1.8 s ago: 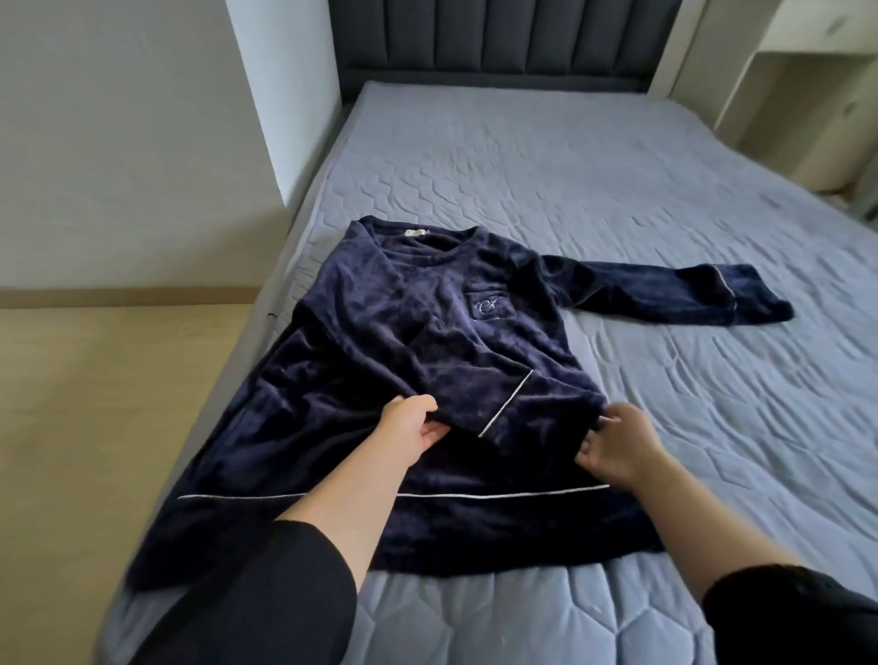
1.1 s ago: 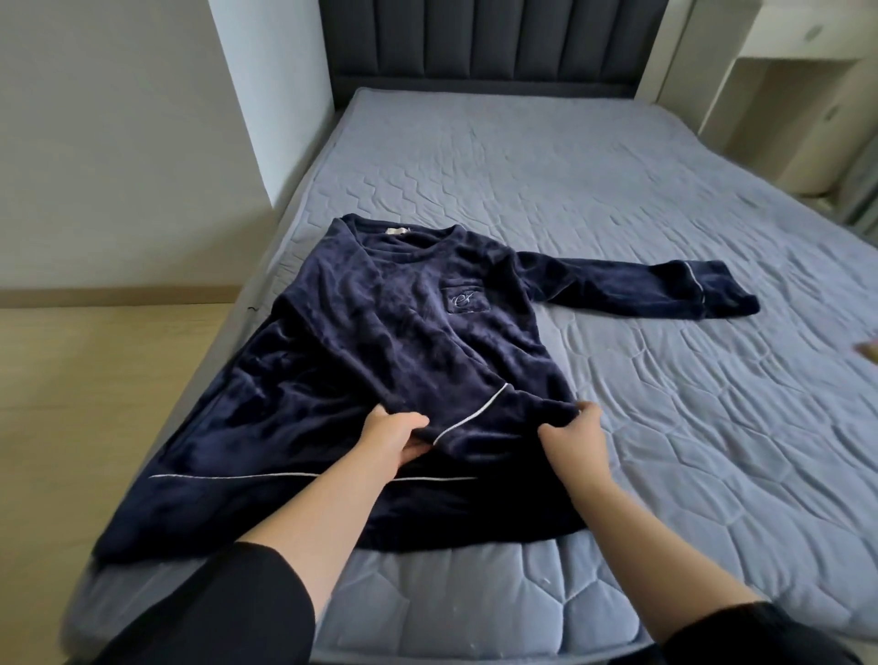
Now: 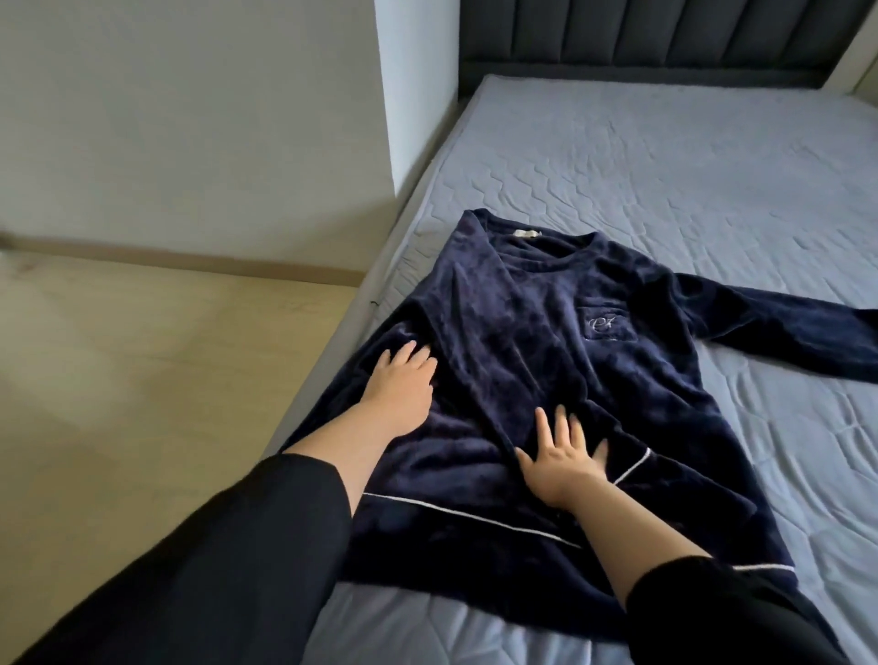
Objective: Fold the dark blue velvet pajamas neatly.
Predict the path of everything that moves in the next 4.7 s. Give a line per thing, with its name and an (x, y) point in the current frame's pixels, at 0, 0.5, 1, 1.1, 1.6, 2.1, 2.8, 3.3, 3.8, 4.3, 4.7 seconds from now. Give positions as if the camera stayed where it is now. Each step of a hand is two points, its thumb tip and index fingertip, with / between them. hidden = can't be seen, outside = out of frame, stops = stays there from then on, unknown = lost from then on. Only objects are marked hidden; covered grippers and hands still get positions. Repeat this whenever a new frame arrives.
dark blue velvet pajama top: (528, 411) (530, 408) (506, 412) (506, 412) (507, 403) (496, 392) (515, 391) (508, 403) (500, 414) (502, 414) (490, 420)
left hand: (429, 379)/(431, 350) (383, 354)/(384, 316) (505, 380)/(499, 342) (515, 402)/(511, 358) (629, 409)/(621, 369) stops
right hand: (515, 445)/(540, 407) (512, 446)/(538, 407) (531, 431)/(542, 396) (577, 436)/(585, 401) (712, 427)/(704, 440) (774, 325)/(757, 341) (790, 303)/(823, 256) (663, 438)/(628, 415) (551, 385)/(545, 392) (564, 422)/(557, 425) (623, 386)/(617, 393)

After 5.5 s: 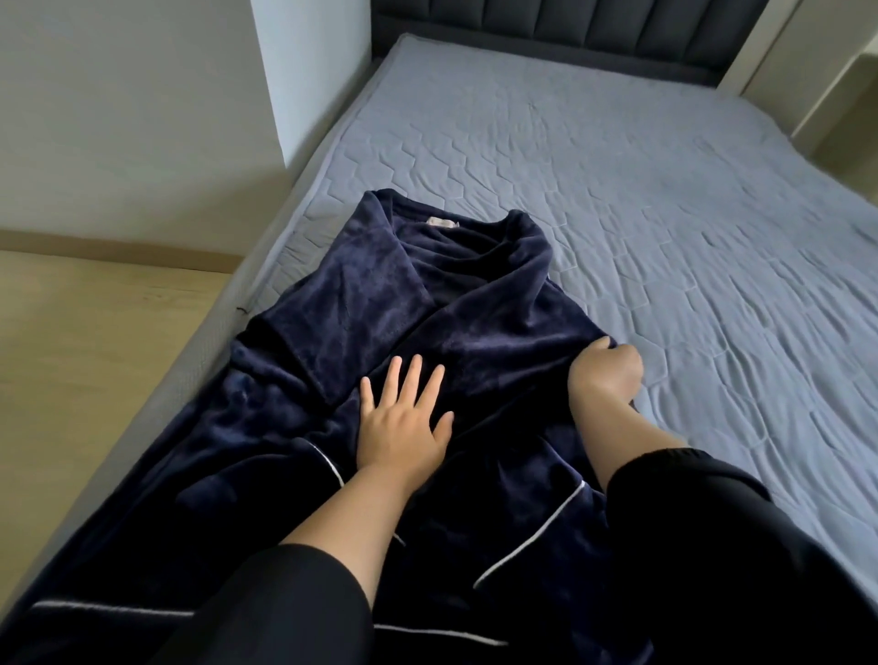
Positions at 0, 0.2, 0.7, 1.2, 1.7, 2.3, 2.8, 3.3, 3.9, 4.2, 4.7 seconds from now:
dark blue velvet pajama top: (405, 425) (419, 434) (419, 434) (419, 434) (419, 434) (419, 434) (433, 399) (421, 392) (421, 473) (425, 497) (436, 491)
left hand: (447, 409)/(434, 358) (447, 411)/(434, 360) (353, 446)/(340, 393) (373, 535)/(372, 452) (372, 412)/(380, 357) (404, 346)/(390, 303) (404, 347)/(391, 303) (399, 348)/(387, 306) (356, 308)/(349, 311) (330, 384)/(331, 363) (312, 409)/(311, 391)
right hand: (614, 344)/(610, 358) (578, 345)/(602, 318) (512, 408)/(519, 374) (426, 485)/(448, 426) (432, 429)/(447, 404) (459, 259)/(463, 239) (428, 267)/(444, 214) (449, 249)/(451, 231) (414, 414)/(413, 392) (540, 390)/(581, 375) (575, 405)/(574, 426)

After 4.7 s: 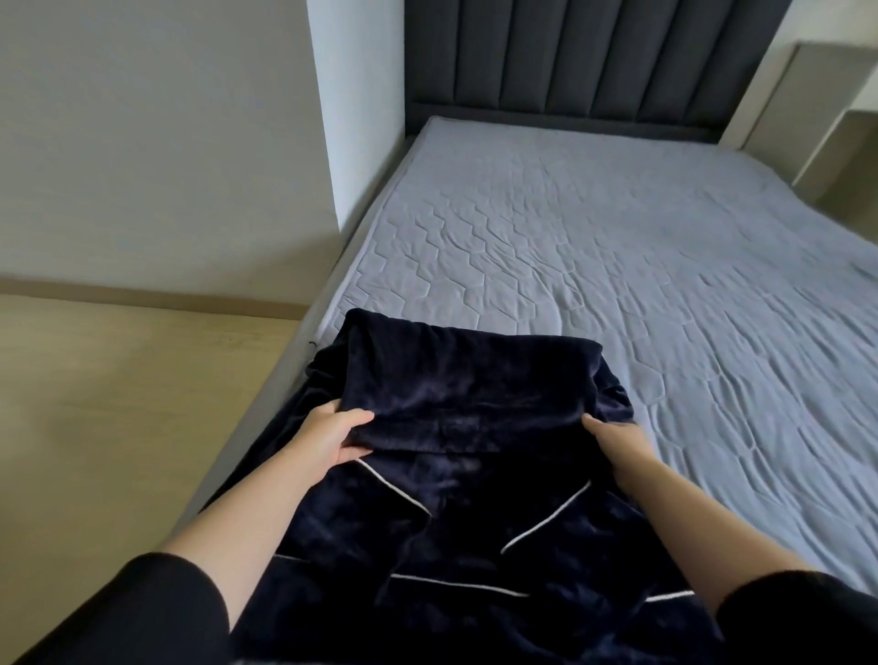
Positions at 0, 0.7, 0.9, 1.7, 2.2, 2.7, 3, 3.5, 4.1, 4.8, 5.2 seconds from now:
dark blue velvet pajama top: (466, 487) (460, 447) (463, 445) (457, 454) (459, 449) (442, 395) (449, 427) (445, 434) (439, 442) (451, 441) (458, 438)
left hand: (371, 414)/(369, 402) (374, 329)/(369, 297) (454, 366)/(457, 332) (363, 373)/(381, 313) (344, 342)/(345, 328) (281, 316)/(301, 297) (287, 466)/(302, 443) (476, 392)/(469, 354) (486, 428)/(481, 387) (381, 399)/(373, 363) (311, 409)/(261, 410)
right hand: (579, 415)/(579, 433) (581, 375)/(586, 355) (482, 370)/(489, 340) (535, 396)/(535, 340) (561, 372)/(560, 358) (593, 340)/(589, 311) (582, 493)/(571, 444) (560, 534)/(549, 469) (631, 385)/(638, 405) (534, 414)/(550, 390) (520, 404)/(550, 372)

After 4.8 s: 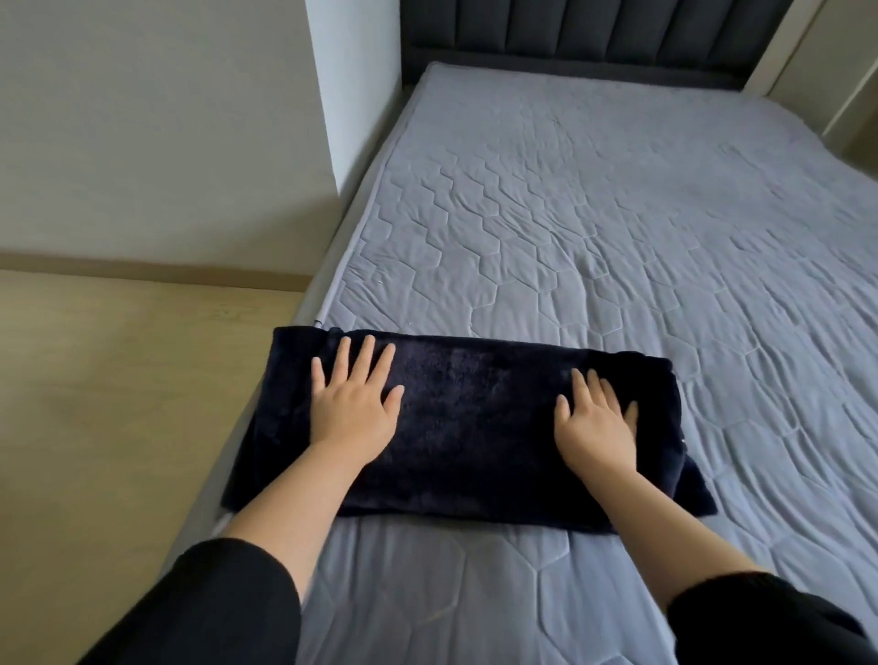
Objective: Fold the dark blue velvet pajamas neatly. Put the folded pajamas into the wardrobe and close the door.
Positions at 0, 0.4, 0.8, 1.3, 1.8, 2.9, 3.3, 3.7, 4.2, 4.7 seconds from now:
dark blue velvet pajama top: (473, 428) (482, 424) (476, 429) (423, 435) (558, 410) (548, 430) (567, 392) outside hidden hidden
left hand: (396, 384)/(384, 343) (319, 397)/(263, 397) (316, 414)/(306, 410) (316, 351)/(325, 346) (578, 415)/(597, 395) (581, 450)/(584, 386) (569, 423)/(593, 341) outside unknown
right hand: (563, 396)/(578, 368) (550, 387)/(582, 351) (449, 381)/(464, 358) (388, 365)/(345, 385) (705, 353)/(651, 375) unknown

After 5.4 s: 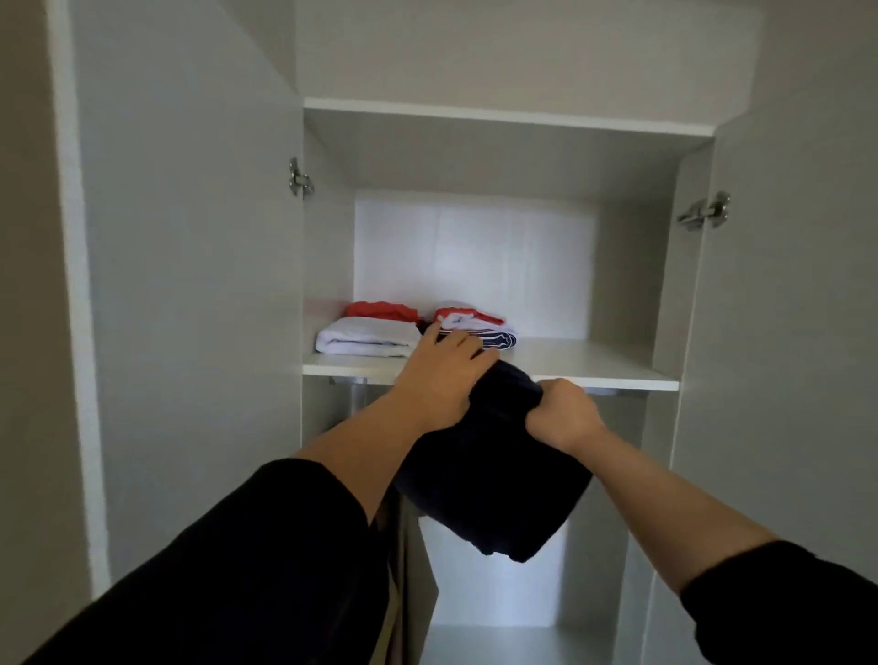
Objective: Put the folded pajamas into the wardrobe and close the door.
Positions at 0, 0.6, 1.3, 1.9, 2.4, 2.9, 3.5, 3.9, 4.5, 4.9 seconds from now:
dark blue velvet pajama top: (494, 463) (495, 323) (477, 343) (470, 361) (470, 337) (455, 325) stops
white wardrobe door with black knob: (789, 384) (789, 384) (789, 384) (789, 384) (789, 384) (789, 384) (823, 470) (761, 500) (608, 454) (584, 427)
left hand: (466, 389)/(494, 349) (488, 285)/(486, 266) (476, 308)/(471, 303) (461, 318)/(460, 316) (487, 309)/(484, 307) (638, 407)/(641, 382) outside (792, 595)/(808, 602) (534, 508)/(525, 513) (502, 470)/(496, 466)
right hand: (540, 422)/(536, 421) (539, 326)/(534, 324) (512, 324)/(515, 323) unknown

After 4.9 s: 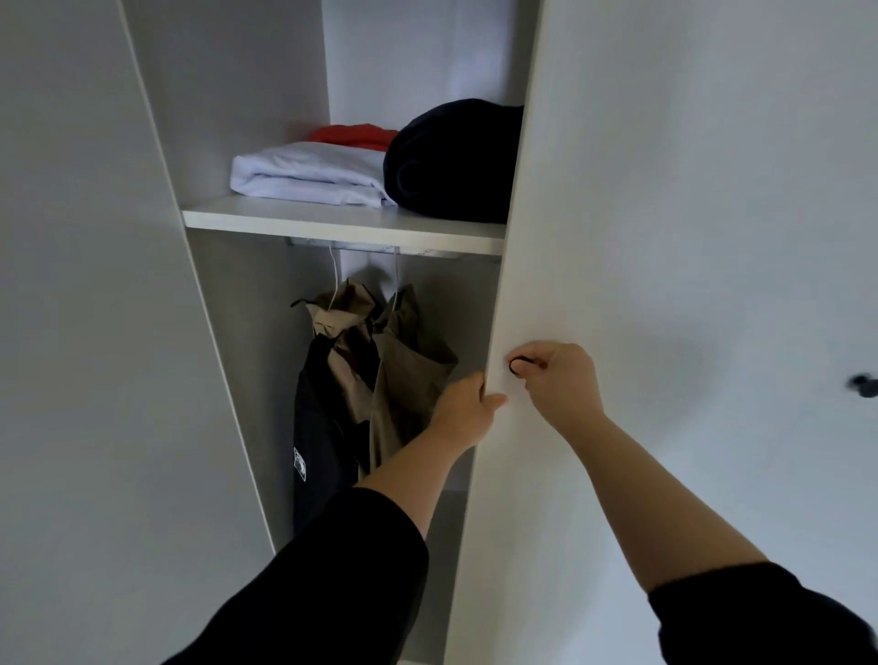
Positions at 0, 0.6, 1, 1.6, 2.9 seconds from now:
white wardrobe door with black knob: (652, 343) (494, 445) stops
white wardrobe door with black knob: (103, 357) (103, 357) (103, 357) (130, 323) (331, 277)
left hand: (504, 394)/(497, 384) (420, 420)/(427, 419) outside outside (450, 336)/(443, 358)
right hand: (520, 361)/(504, 360) (538, 370)/(525, 342) (222, 435)/(198, 429) outside (514, 347)/(508, 354)

